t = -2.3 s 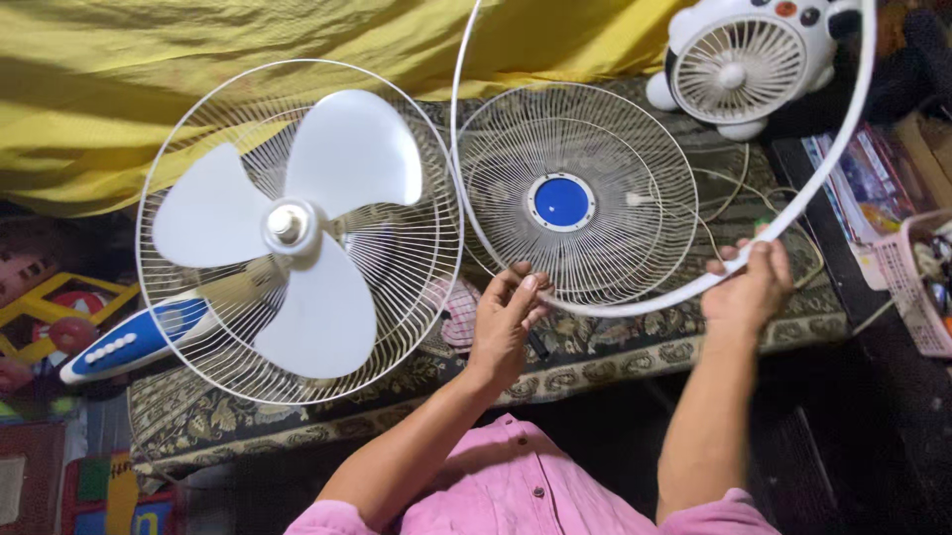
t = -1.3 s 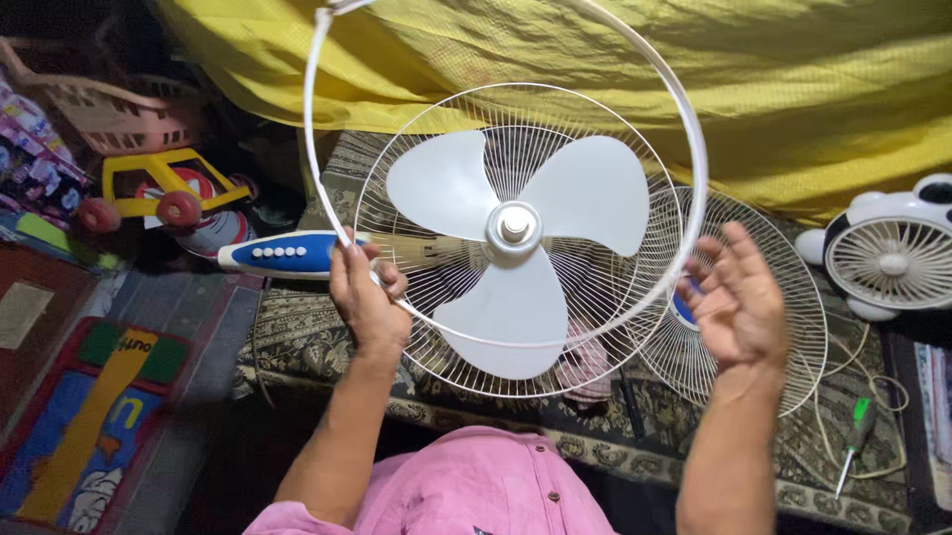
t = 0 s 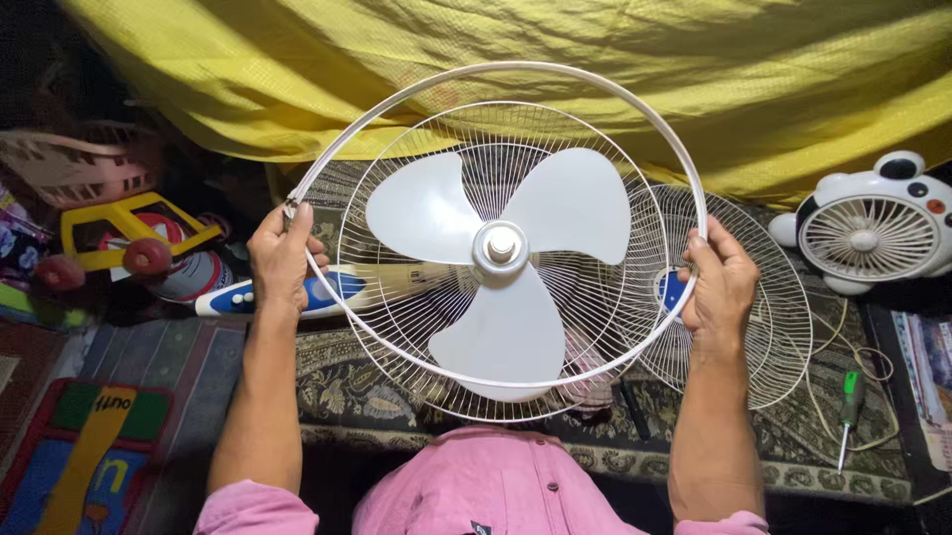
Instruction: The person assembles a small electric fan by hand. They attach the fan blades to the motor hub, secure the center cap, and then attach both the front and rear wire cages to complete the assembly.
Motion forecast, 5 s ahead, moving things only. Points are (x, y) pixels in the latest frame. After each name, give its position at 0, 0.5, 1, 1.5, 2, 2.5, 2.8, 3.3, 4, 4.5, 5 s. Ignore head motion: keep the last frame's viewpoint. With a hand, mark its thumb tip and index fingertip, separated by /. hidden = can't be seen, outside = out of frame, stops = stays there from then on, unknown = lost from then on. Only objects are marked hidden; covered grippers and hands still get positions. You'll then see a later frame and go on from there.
white plastic rim ring: (498, 223) (499, 233) (502, 243) (501, 247) (504, 248) (503, 245) (503, 253) (501, 252) (501, 253) (501, 255) (497, 247)
left hand: (306, 209)/(310, 211) (313, 204)/(321, 210) (314, 213)/(322, 220) (316, 212)/(325, 224) (318, 217)/(329, 229) (317, 220)/(328, 223) (318, 224)/(330, 227) (320, 222)/(333, 224) (319, 225)/(331, 227) (321, 232)/(329, 231) (323, 235)/(329, 231)
right hand: (692, 239)/(701, 217) (675, 235)/(682, 219) (677, 244)/(684, 226) (671, 247)/(678, 231) (672, 250)/(676, 233) (672, 253)/(677, 235) (674, 255)/(678, 240) (671, 258)/(676, 241) (675, 259)/(677, 241) (674, 267)/(678, 246) (667, 274)/(674, 249)

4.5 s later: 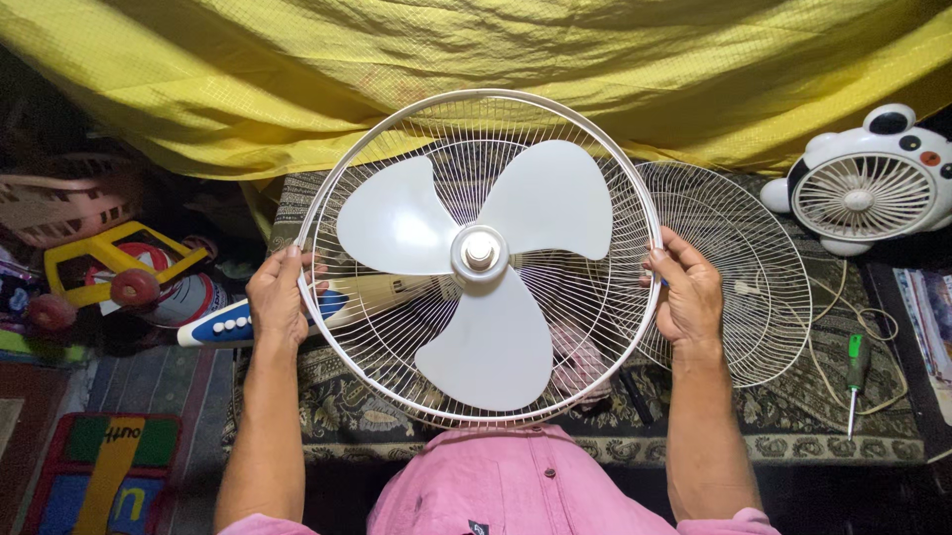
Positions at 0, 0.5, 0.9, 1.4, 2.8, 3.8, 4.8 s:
white plastic rim ring: (479, 256) (474, 247) (484, 245) (483, 244) (476, 271) (481, 263) (471, 223)
left hand: (294, 249)/(304, 246) (297, 251)/(304, 247) (300, 249)/(302, 237) (295, 235)/(291, 221) (342, 178)/(342, 181) (327, 191)/(326, 182) (337, 337)/(330, 319)
right hand: (653, 252)/(656, 229) (646, 260)/(652, 233) (644, 258)/(650, 230) (642, 254)/(650, 226) (635, 270)/(644, 241) (639, 266)/(647, 237) (621, 237)/(628, 211)

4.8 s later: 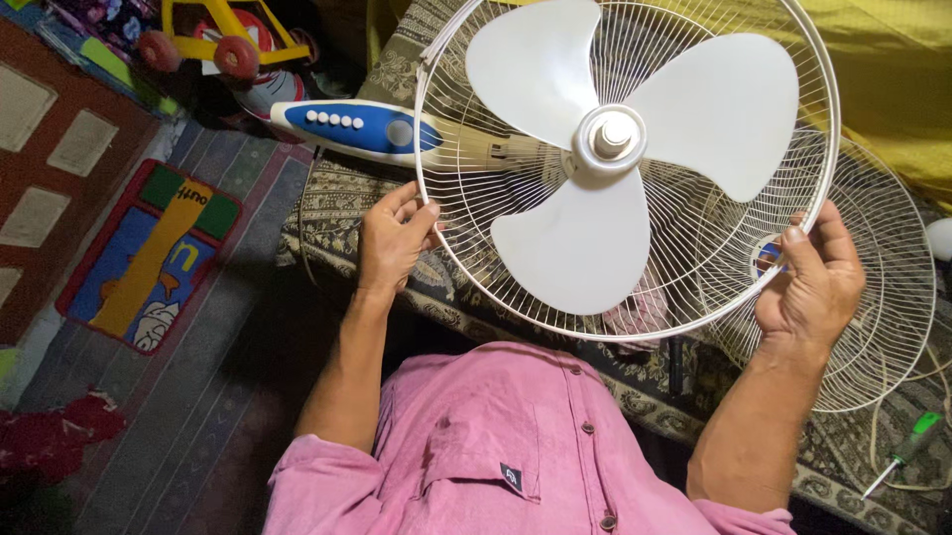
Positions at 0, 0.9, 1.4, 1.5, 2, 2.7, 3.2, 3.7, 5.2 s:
white plastic rim ring: (628, 141) (630, 138) (604, 139) (591, 144) (593, 147) (646, 145) (648, 137) (652, 145) (622, 145)
left hand: (435, 204)/(430, 184) (432, 207)/(412, 161) (432, 238)/(414, 204) (429, 249)/(407, 217) (449, 259)/(436, 238) (465, 266)/(454, 250) (440, 199)/(418, 176) (441, 177)/(426, 145) (537, 260)/(544, 230)
right hand: (788, 227)/(813, 201) (789, 230)/(818, 203) (768, 239)/(796, 209) (758, 247)/(782, 219) (738, 268)/(760, 245) (740, 283)/(763, 259) (740, 295)/(763, 268) (744, 298)/(767, 274) (760, 311)/(751, 290)

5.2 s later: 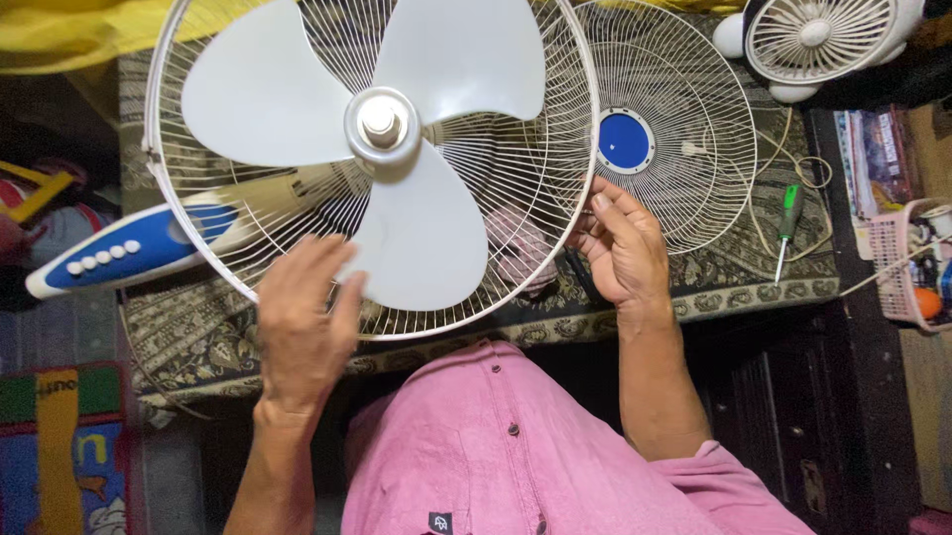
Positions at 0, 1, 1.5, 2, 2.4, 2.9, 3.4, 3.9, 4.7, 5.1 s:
white plastic rim ring: (373, 119) (342, 114) (350, 108) (375, 144) stops
front wire cage with blue badge: (626, 138) (626, 138) (626, 138) (626, 138) (626, 138) (623, 148) (767, 123) (880, 53) (545, 72) (426, 107)
left hand: (364, 279)/(350, 248) (432, 322)/(446, 299) (438, 327)/(450, 299) (582, 297)/(604, 274) (582, 251)/(591, 230) (590, 244)/(597, 237) (710, 216)/(738, 155) (633, 131)/(592, 66) (184, 170)/(199, 121) (123, 216)/(124, 189)
right hand: (598, 199)/(583, 182) (573, 208)/(565, 191) (574, 218)/(566, 202) (617, 245)/(627, 224) (605, 267)/(613, 243) (615, 247)/(612, 245) (841, 243)/(808, 240) outside (853, 173)/(806, 128) (643, 131)/(652, 98)

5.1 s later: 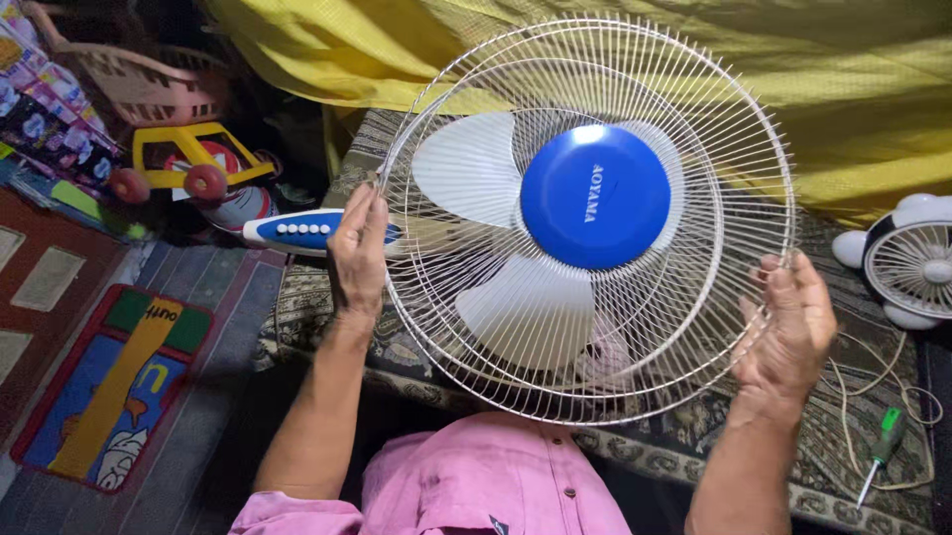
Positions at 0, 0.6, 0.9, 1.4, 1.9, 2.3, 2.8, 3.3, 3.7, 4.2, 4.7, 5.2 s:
front wire cage with blue badge: (592, 205) (574, 212) (567, 217) (561, 221) (557, 222) (541, 227) (536, 229) (540, 225) (567, 215) (570, 211) (564, 214) (538, 227)
left hand: (377, 202)/(375, 187) (396, 209)/(387, 201) (388, 211)/(382, 199) (387, 220)/(377, 207) (360, 228)/(380, 222) (376, 235)/(389, 232) (377, 236)/(396, 231) (372, 232)/(392, 233) (375, 223)/(396, 220) (381, 223)/(393, 224) (380, 226)/(394, 226) (372, 237)/(376, 213)
right hand: (783, 274)/(792, 254) (726, 261)/(739, 243) (719, 269)/(727, 247) (715, 269)/(734, 250) (716, 267)/(732, 245) (720, 270)/(738, 252) (727, 273)/(740, 262) (722, 266)/(734, 258) (727, 259)/(725, 251) (717, 258)/(728, 237) (723, 267)/(741, 234) (746, 266)/(733, 249)

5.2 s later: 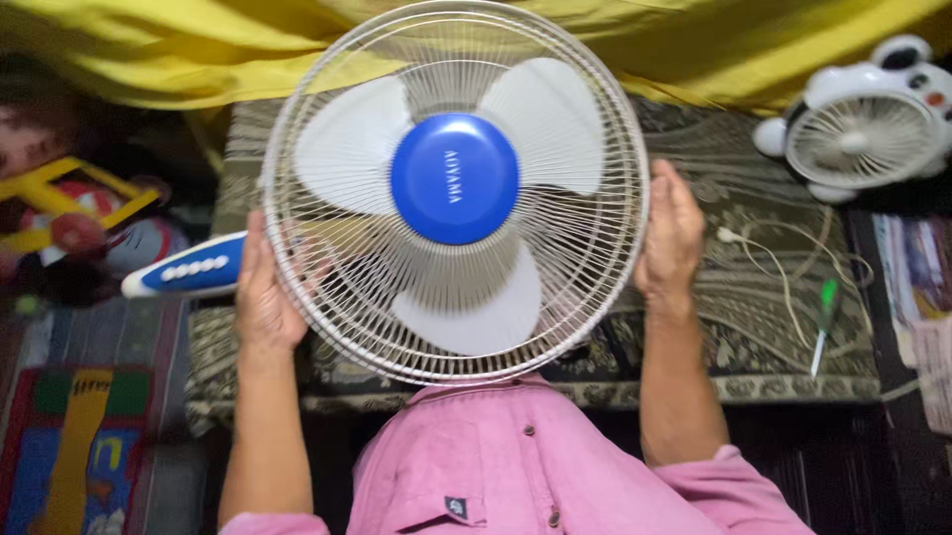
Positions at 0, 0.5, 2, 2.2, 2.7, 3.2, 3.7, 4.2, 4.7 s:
white plastic rim ring: (457, 193) (456, 199) (452, 205) (453, 208) (454, 217) (458, 215) (465, 213) (481, 195) (480, 195)
front wire cage with blue badge: (455, 183) (452, 189) (447, 192) (448, 195) (448, 200) (448, 202) (457, 201) (473, 187) (469, 183)
left hand: (265, 244)/(264, 213) (255, 244)/(259, 212) (264, 249)/(264, 216) (268, 251)/(267, 217) (276, 256)/(270, 221) (283, 256)/(270, 215) (267, 242)/(267, 216) (258, 223)/(267, 189) (268, 220)/(270, 193)
right hand: (662, 184)/(649, 167) (652, 208)/(649, 182) (647, 196)/(644, 179) (646, 193)/(643, 181) (643, 191)/(641, 181) (645, 193)/(641, 184) (652, 185)/(646, 168) (669, 180)/(656, 160) (665, 172)/(656, 153)

